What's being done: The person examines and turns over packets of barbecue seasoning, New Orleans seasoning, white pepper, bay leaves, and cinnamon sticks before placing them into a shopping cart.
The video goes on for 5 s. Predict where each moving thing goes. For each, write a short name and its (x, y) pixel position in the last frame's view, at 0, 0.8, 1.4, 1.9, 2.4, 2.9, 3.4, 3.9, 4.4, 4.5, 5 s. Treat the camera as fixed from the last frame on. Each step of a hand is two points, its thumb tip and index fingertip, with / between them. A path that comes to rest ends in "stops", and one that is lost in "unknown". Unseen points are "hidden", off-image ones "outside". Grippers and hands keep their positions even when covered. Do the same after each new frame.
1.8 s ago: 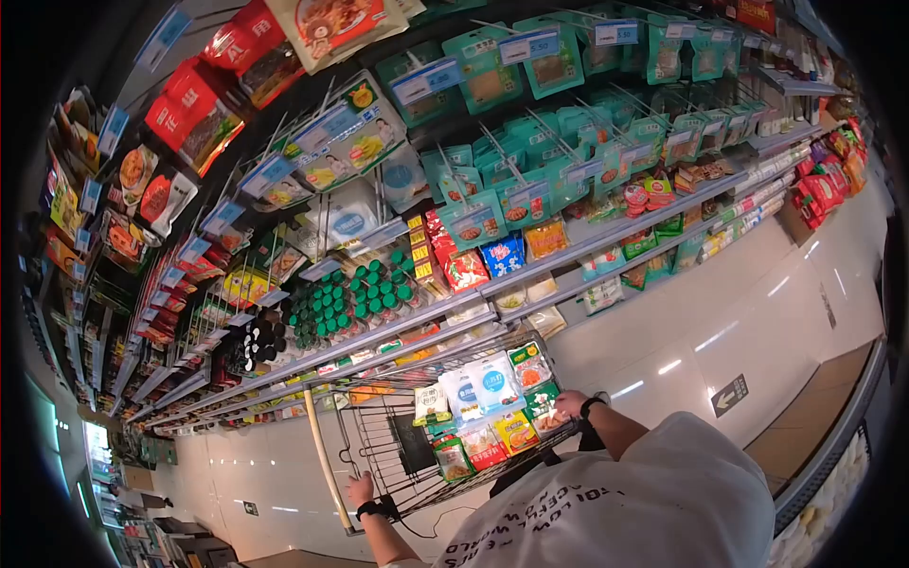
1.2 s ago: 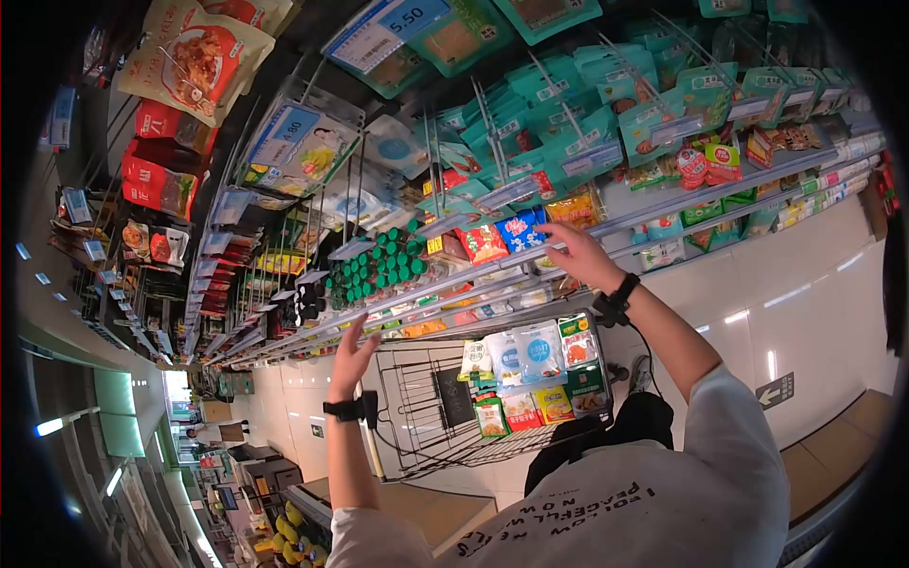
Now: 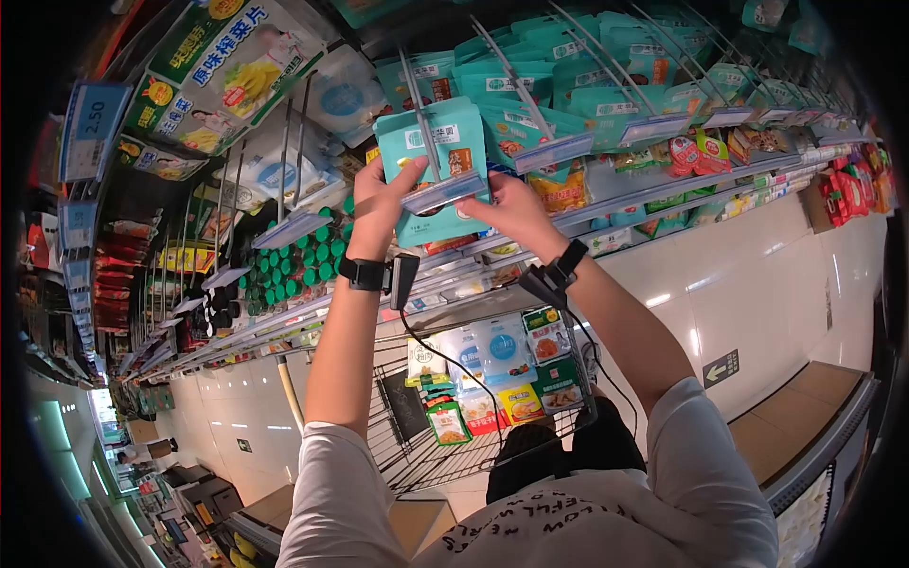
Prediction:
teal barbecue seasoning packet with orange label: (426, 163) (475, 444) (477, 491) (425, 509) (381, 495) (393, 483) (431, 472) (481, 422) (523, 400) (519, 397) (498, 416)
teal barbecue seasoning packet with orange label: (439, 177) (543, 395) (541, 397) (487, 445) (491, 454) (497, 448) (528, 430) (569, 393) (543, 388) (536, 387) (509, 407)
left hand: (421, 162)/(418, 156) (568, 505)/(532, 478) outside outside outside outside/(373, 555) outside/(416, 550) (517, 544)/(511, 508) (553, 484)/(549, 448) (542, 475)/(533, 443) (546, 510)/(539, 481)
right hand: (461, 206)/(474, 185) (617, 452)/(601, 429) (609, 513)/(590, 484) outside/(493, 548) outside/(476, 558) outside/(498, 559) (588, 549)/(560, 529) (669, 522)/(640, 480) (643, 515)/(605, 466) (632, 516)/(596, 459) (575, 537)/(547, 451)

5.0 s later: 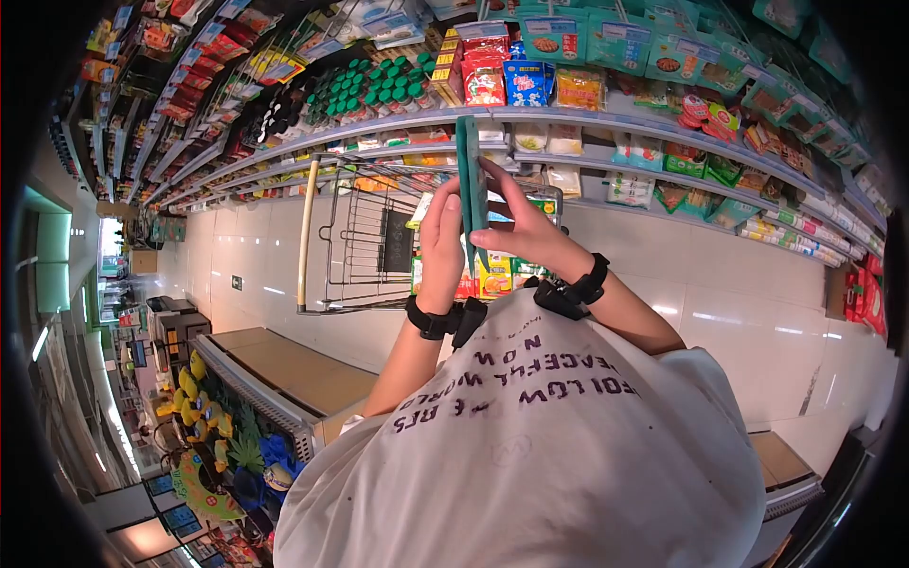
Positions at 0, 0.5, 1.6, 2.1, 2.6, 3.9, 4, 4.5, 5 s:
teal barbecue seasoning packet with orange label: (464, 192) (427, 203) (374, 256) (352, 285) (336, 293) (408, 244) (412, 239) (418, 234) (416, 246)
teal barbecue seasoning packet with orange label: (476, 192) (442, 201) (431, 241) (441, 241) (431, 251) (423, 252) (423, 248) (423, 235) (421, 244)
left hand: (463, 201)/(467, 179) (421, 213)/(447, 209) (353, 277)/(380, 260) (328, 338)/(334, 306) (309, 329)/(316, 306) (381, 265)/(397, 255) (383, 259)/(402, 249) (374, 248)/(392, 222) (387, 253)/(432, 253)
right hand: (476, 240)/(481, 162) (445, 242)/(453, 168) (424, 263)/(430, 195) (413, 281)/(418, 236) (414, 272)/(416, 243) (407, 248)/(400, 236) (406, 245)/(400, 233) (402, 277)/(395, 234) (427, 252)/(427, 238)

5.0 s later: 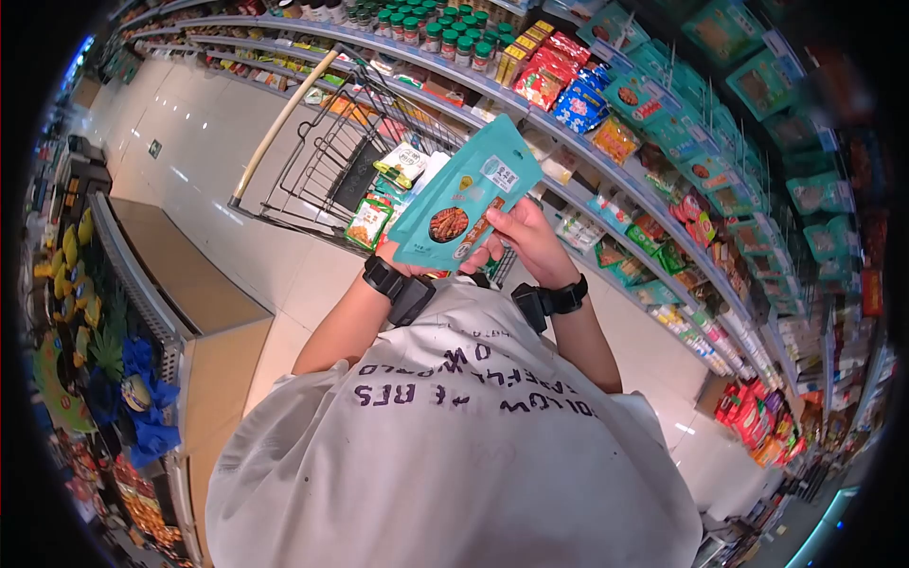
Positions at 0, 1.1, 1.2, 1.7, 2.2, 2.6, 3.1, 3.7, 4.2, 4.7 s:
teal barbecue seasoning packet with orange label: (457, 196) (480, 262) (476, 255) (507, 219) (502, 223) (502, 225) (502, 225) (502, 225) (502, 225) hidden
teal barbecue seasoning packet with orange label: (467, 197) (485, 263) (479, 254) (508, 218) (503, 222) (503, 224) (503, 224) (503, 224) (503, 224) hidden
teal New Orleans seasoning packet with red label: hidden hidden hidden hidden hidden hidden hidden (644, 96) (646, 105) (588, 171)
left hand: (453, 190)/(502, 216) (471, 274)/(472, 268) (464, 261)/(465, 255) (497, 223)/(493, 217) (481, 231)/(475, 226) (393, 218)/(398, 216) (363, 159)/(374, 156) (553, 93)/(558, 92) (634, 111)/(628, 109) (567, 168)/(570, 166)
right hand: (493, 212)/(483, 196) (494, 272)/(490, 273) (489, 263)/(484, 262) (493, 247)/(501, 231) (491, 246)/(495, 231) (498, 270)/(497, 269) (529, 277)/(526, 280) (650, 163)/(651, 152) (648, 134)/(644, 133) (582, 202)/(575, 190)

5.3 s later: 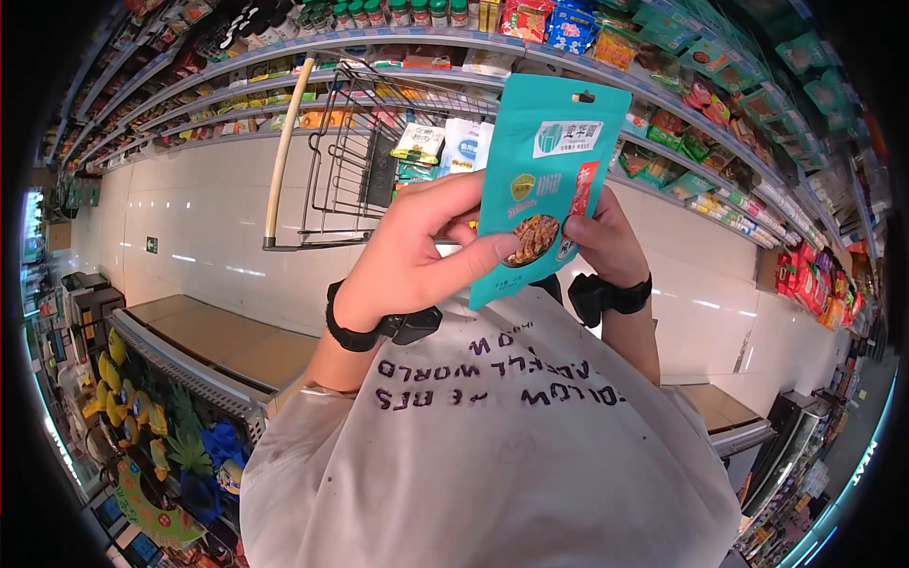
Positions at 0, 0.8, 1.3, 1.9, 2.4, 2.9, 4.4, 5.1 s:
teal New Orleans seasoning packet with red label: (547, 187) (545, 208) (493, 217) (500, 210) (504, 206) (467, 194) (500, 167) (478, 179)
left hand: (507, 236)/(517, 196) (503, 225)/(517, 187) (457, 221)/(473, 196) (452, 204)/(473, 178) (464, 183)/(484, 164) (432, 174)/(455, 145) (490, 141)/(505, 159) (455, 151)/(480, 170)
right hand: (566, 222)/(546, 184) (570, 248)/(558, 224) (531, 250)/(518, 228) (540, 245)/(524, 233) (541, 234)/(525, 219) (502, 264)/(485, 229) (481, 225)/(535, 149) (483, 243)/(530, 159)

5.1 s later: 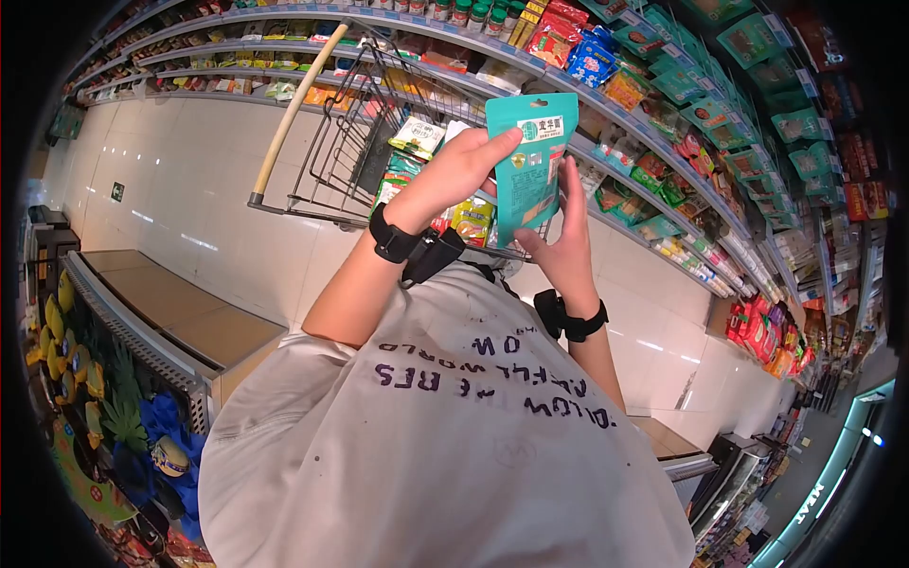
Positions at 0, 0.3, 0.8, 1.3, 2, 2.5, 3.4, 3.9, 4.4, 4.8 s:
teal New Orleans seasoning packet with red label: (530, 166) (536, 183) (502, 179) (495, 172) (487, 168) (517, 187) (397, 205) stops
left hand: (521, 134)/(529, 159) (524, 163)/(533, 169) (477, 143)/(496, 146) (464, 133)/(486, 129) (448, 126)/(471, 133) (484, 148)/(495, 148) (387, 208)/(382, 201) (394, 193)/(393, 198) (308, 99)/(308, 84) (318, 119)/(309, 112)
right hand: (512, 229)/(573, 162) (544, 215)/(567, 173) (534, 207)/(529, 180) (515, 226)/(507, 188) (492, 227)/(491, 180) (510, 194)/(500, 182) (413, 205)/(409, 201) (404, 216)/(410, 225) (448, 232)/(452, 235) (531, 231)/(528, 236)

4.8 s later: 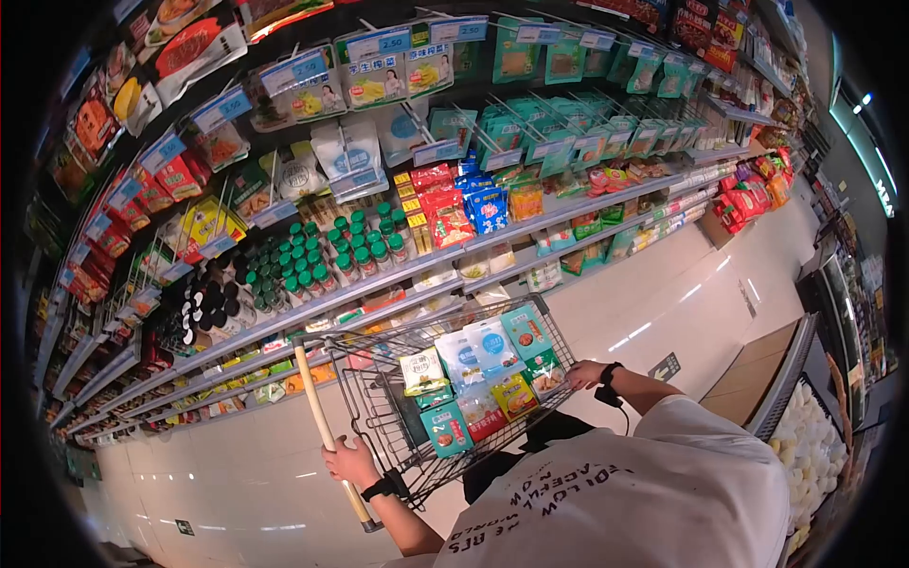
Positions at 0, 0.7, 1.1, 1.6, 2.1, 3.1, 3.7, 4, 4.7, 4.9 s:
teal New Orleans seasoning packet with red label: hidden (514, 137) (508, 144) (550, 165) (566, 326) (639, 413) (709, 335) (713, 324) (691, 321) (688, 320)
left hand: (356, 443)/(343, 441) (493, 231)/(471, 203) (504, 167)/(491, 162) (531, 176)/(522, 180) (551, 334)/(549, 332) (615, 419)/(618, 405) (679, 356)/(669, 350) (679, 337)/(669, 331) (650, 337)/(630, 323) (643, 335)/(621, 319)
right hand: (566, 379)/(564, 381) (527, 177)/(519, 164) (504, 151)/(497, 161) (553, 173)/(541, 170) (570, 343)/(557, 336) (635, 399)/(607, 385) (698, 347)/(679, 343) (702, 328)/(683, 328) (693, 330)/(672, 332) (694, 321)/(666, 326)

